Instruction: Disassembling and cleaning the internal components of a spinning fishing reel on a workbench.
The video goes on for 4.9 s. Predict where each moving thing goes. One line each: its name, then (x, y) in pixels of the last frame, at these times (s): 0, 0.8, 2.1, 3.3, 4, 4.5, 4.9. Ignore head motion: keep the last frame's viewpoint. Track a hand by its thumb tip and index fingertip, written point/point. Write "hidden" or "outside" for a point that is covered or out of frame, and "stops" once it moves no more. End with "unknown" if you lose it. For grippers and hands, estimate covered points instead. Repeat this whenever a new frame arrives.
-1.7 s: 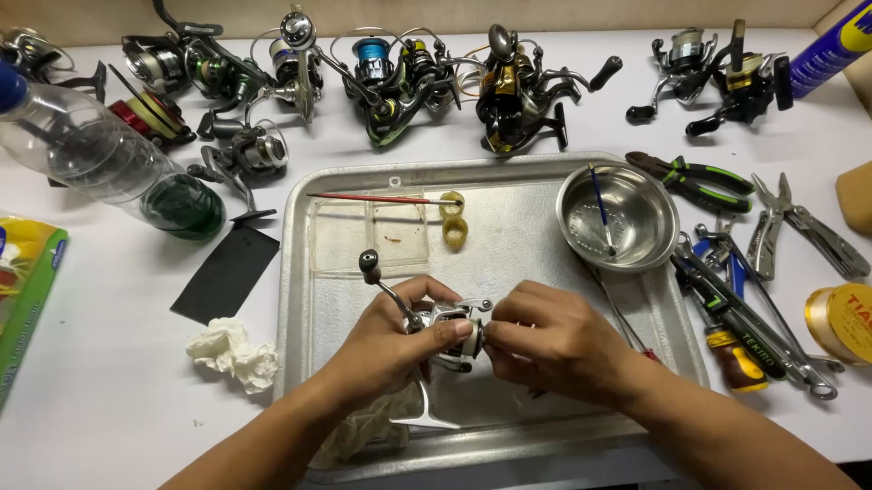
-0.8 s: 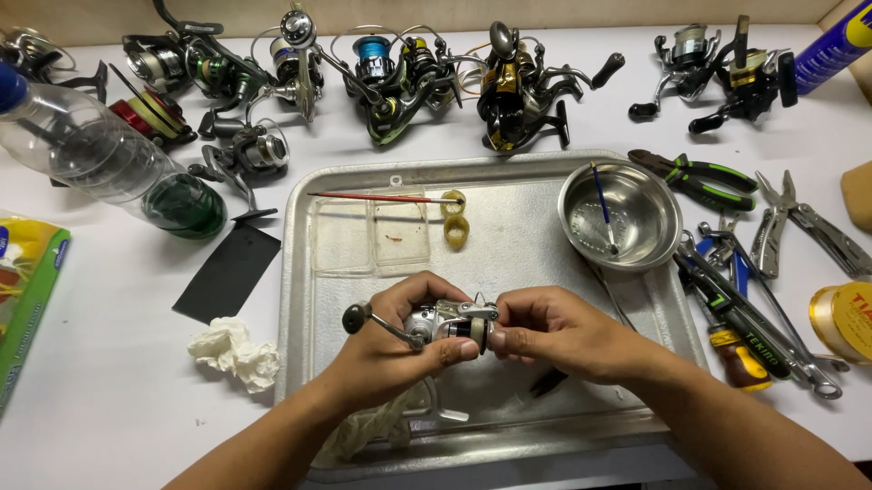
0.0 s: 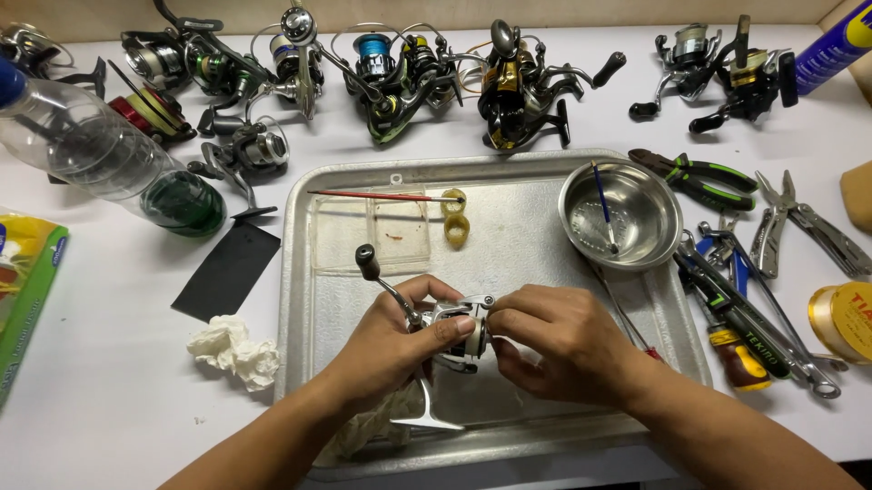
silver spinning reel body with black crank knob: (433, 324) (432, 326) (434, 329) (437, 340) (436, 334) (426, 328) (437, 346)
small round silver drag knob: (486, 332) (487, 337) (488, 347) hidden (492, 349) (492, 345) (492, 341)
left hand: (471, 322)/(462, 310) (470, 322)/(463, 313) (475, 333)/(464, 323) (484, 367)/(478, 325) (478, 351)/(468, 328) (476, 345)/(462, 312) (484, 369)/(476, 330)
right hand: (499, 334)/(490, 328) (489, 351)/(499, 347) (488, 350)/(496, 347) (493, 343)/(501, 358) (490, 349)/(501, 350) (491, 332)/(494, 333) (491, 340)/(507, 360)

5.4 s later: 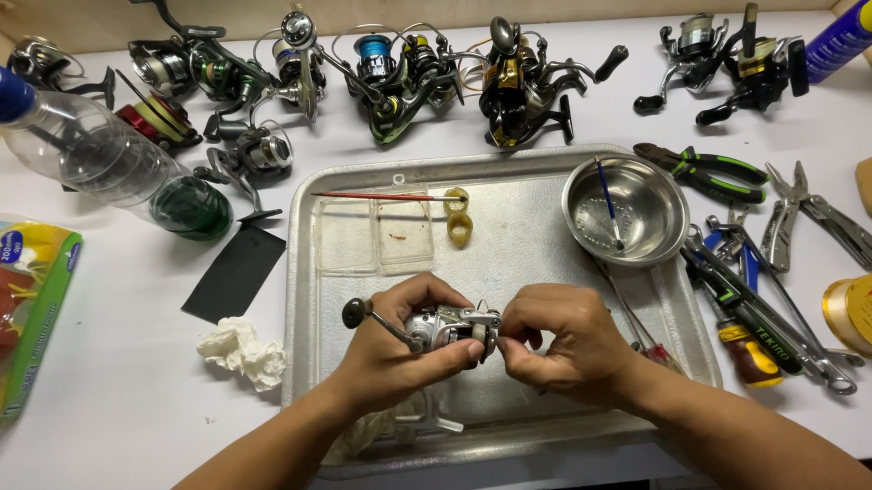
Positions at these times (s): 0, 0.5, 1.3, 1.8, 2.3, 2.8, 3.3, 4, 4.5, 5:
silver spinning reel body with black crank knob: (435, 327) (434, 328) (434, 326) (434, 333) (433, 316) (433, 314) (432, 312) (436, 317) (428, 308) (429, 318)
small round silver drag knob: (496, 336) hidden hidden hidden (489, 330) (488, 329) (487, 326) (490, 332) (489, 319) (488, 330)
left hand: (480, 347)/(467, 315) (483, 346)/(476, 317) (480, 344)/(472, 312) (488, 359)/(477, 320) (470, 317)/(460, 304) (469, 310)/(460, 304) (466, 310)/(459, 302) (472, 315)/(469, 304) (470, 312)/(462, 292) (474, 324)/(466, 299)
right hand: (502, 338)/(514, 348) (489, 336)/(497, 343) (491, 328)/(506, 338) (491, 343)/(509, 352) (491, 335)/(499, 330) (482, 344)/(490, 323) (489, 330)/(494, 326) (485, 337)/(493, 328) (495, 317)/(498, 320) (486, 335)/(497, 335)

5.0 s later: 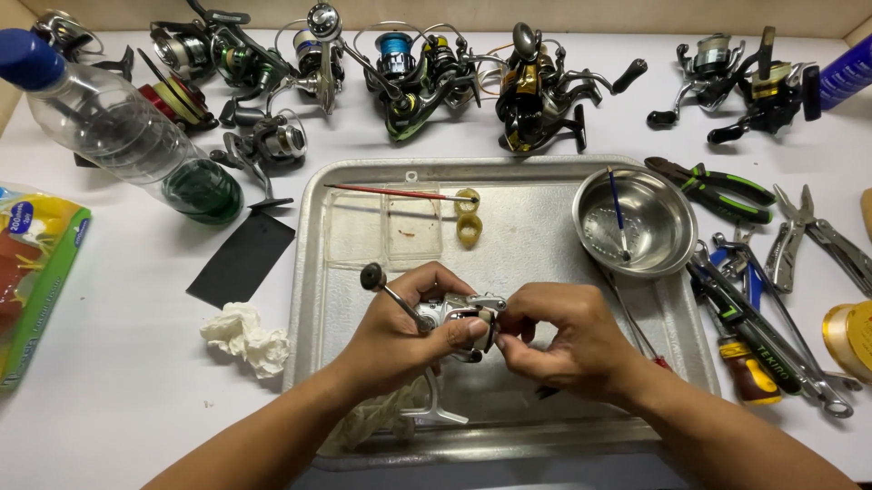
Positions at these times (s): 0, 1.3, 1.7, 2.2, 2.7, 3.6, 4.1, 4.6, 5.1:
silver spinning reel body with black crank knob: (437, 316) (446, 344) (442, 330) (433, 318) (442, 336) (441, 327) (438, 325) (435, 315) (440, 321)
black and silver spool with white line: (480, 328) (492, 342) (485, 343) (478, 326) (485, 339) (483, 337) (483, 335) (478, 323) (483, 329)
left hand: (482, 324)/(474, 299) (495, 363)/(486, 329) (490, 366)/(475, 324) (488, 349)/(472, 304) (490, 364)/(483, 317) (492, 363)/(482, 313) (492, 358)/(471, 311) (486, 337)/(477, 299) (486, 342)/(477, 304)
right hand: (494, 336)/(504, 336) (502, 356)/(512, 361) (501, 355)/(514, 353) (504, 328)/(501, 323) (503, 346)/(504, 355) (503, 332)/(516, 351) (497, 345)/(513, 353) (496, 334)/(496, 328) (492, 342)/(506, 342)

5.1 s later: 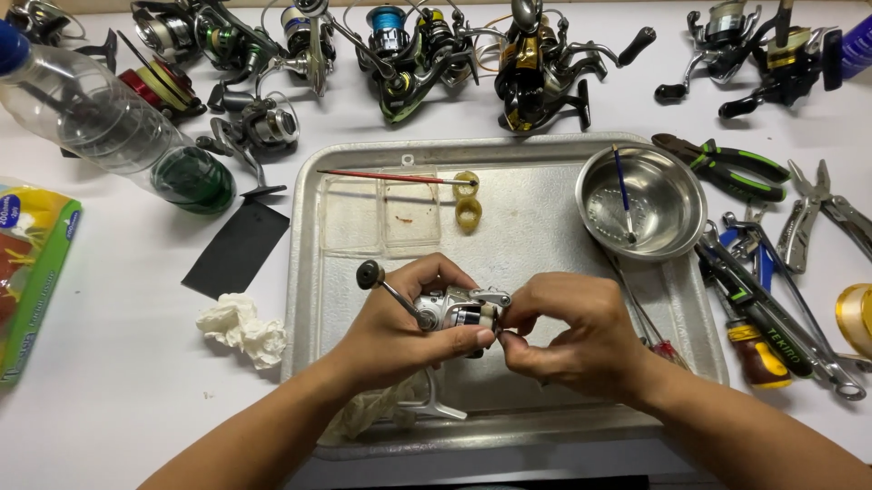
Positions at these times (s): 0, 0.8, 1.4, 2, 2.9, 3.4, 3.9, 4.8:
left hand: (485, 331)/(476, 292) (486, 346)/(476, 294) (490, 346)/(482, 293) (492, 349)/(484, 296) (473, 314)/(458, 292) (492, 342)/(481, 294) (485, 325)/(466, 284) (485, 328)/(466, 288)
right hand: (492, 330)/(505, 330) (497, 331)/(498, 339) (496, 323)/(496, 321) (501, 330)/(505, 321) (500, 358)/(512, 349) (502, 310)/(501, 320) (507, 327)/(513, 332) (498, 326)/(513, 323)

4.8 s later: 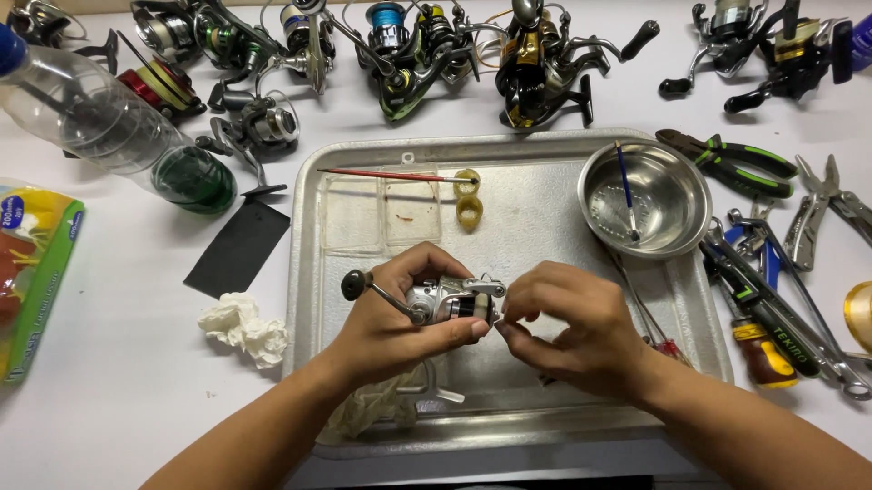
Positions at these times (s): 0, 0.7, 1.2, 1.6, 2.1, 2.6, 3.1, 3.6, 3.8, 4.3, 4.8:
silver spinning reel body with black crank knob: (431, 301) (431, 298) (433, 299) (436, 301) (430, 297) (423, 293) (420, 299) (408, 293) (412, 289) (416, 294) (418, 296)
small round silver drag knob: (496, 313) (493, 313) (495, 313) (497, 314) (502, 313) (538, 277) (532, 274) (535, 261) (532, 226) (530, 209) (532, 199)
black and silver spool with white line: (477, 308) (476, 307) (477, 307) (480, 310) (473, 303) (465, 300) (458, 301) (449, 284) (453, 282) (456, 288) (460, 288)
left hand: (485, 327)/(466, 287) (481, 319)/(470, 280) (484, 322)/(471, 281) (488, 326)/(474, 287) (481, 319)/(469, 283) (470, 298)/(462, 269) (439, 262)/(461, 273) (424, 240)/(450, 266) (423, 251)/(447, 270) (429, 254)/(447, 272) (432, 257)/(449, 272)
right hand: (498, 324)/(513, 321) (491, 325)/(498, 310) (492, 314)/(503, 309) (492, 319)/(500, 321) (503, 312)/(511, 315) (546, 273)/(552, 274) (524, 281)/(537, 262) (527, 276)/(530, 263) (533, 226)/(541, 219) (526, 218)/(536, 200) (547, 189)/(554, 188)

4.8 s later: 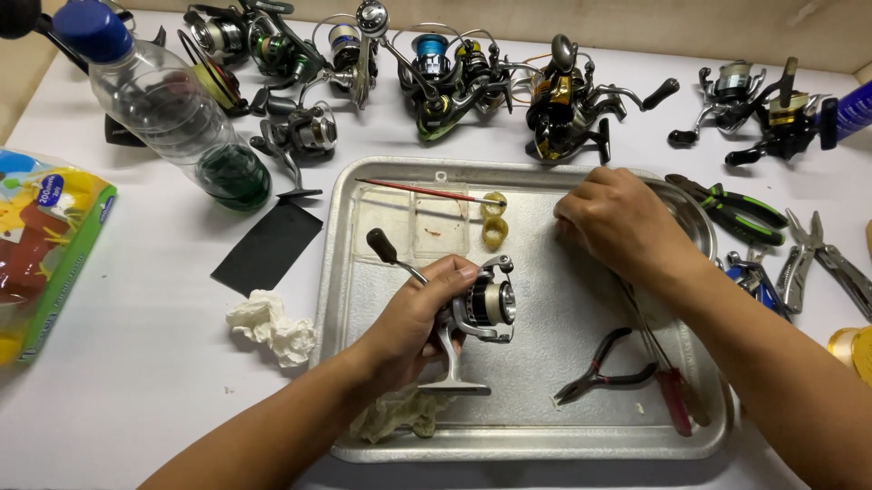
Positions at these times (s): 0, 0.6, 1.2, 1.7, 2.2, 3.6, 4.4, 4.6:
silver spinning reel body with black crank knob: (454, 306) (467, 296) (491, 308) (471, 294) stops
black and silver spool with white line: (495, 302) (505, 293) (550, 294) (552, 297) (573, 300) (570, 302) (586, 272) (634, 212)
left hand: (472, 270)/(484, 286) (493, 290)/(492, 273) (510, 328)/(499, 285) (488, 305)/(480, 271) (486, 313)/(488, 275) stops
right hand: (569, 218)/(575, 218) (524, 300)/(511, 271) (555, 315)/(541, 279) (560, 335)/(546, 266) (555, 324)/(564, 275) (547, 334)/(563, 278) (567, 308)/(600, 252) (618, 254)/(634, 201)

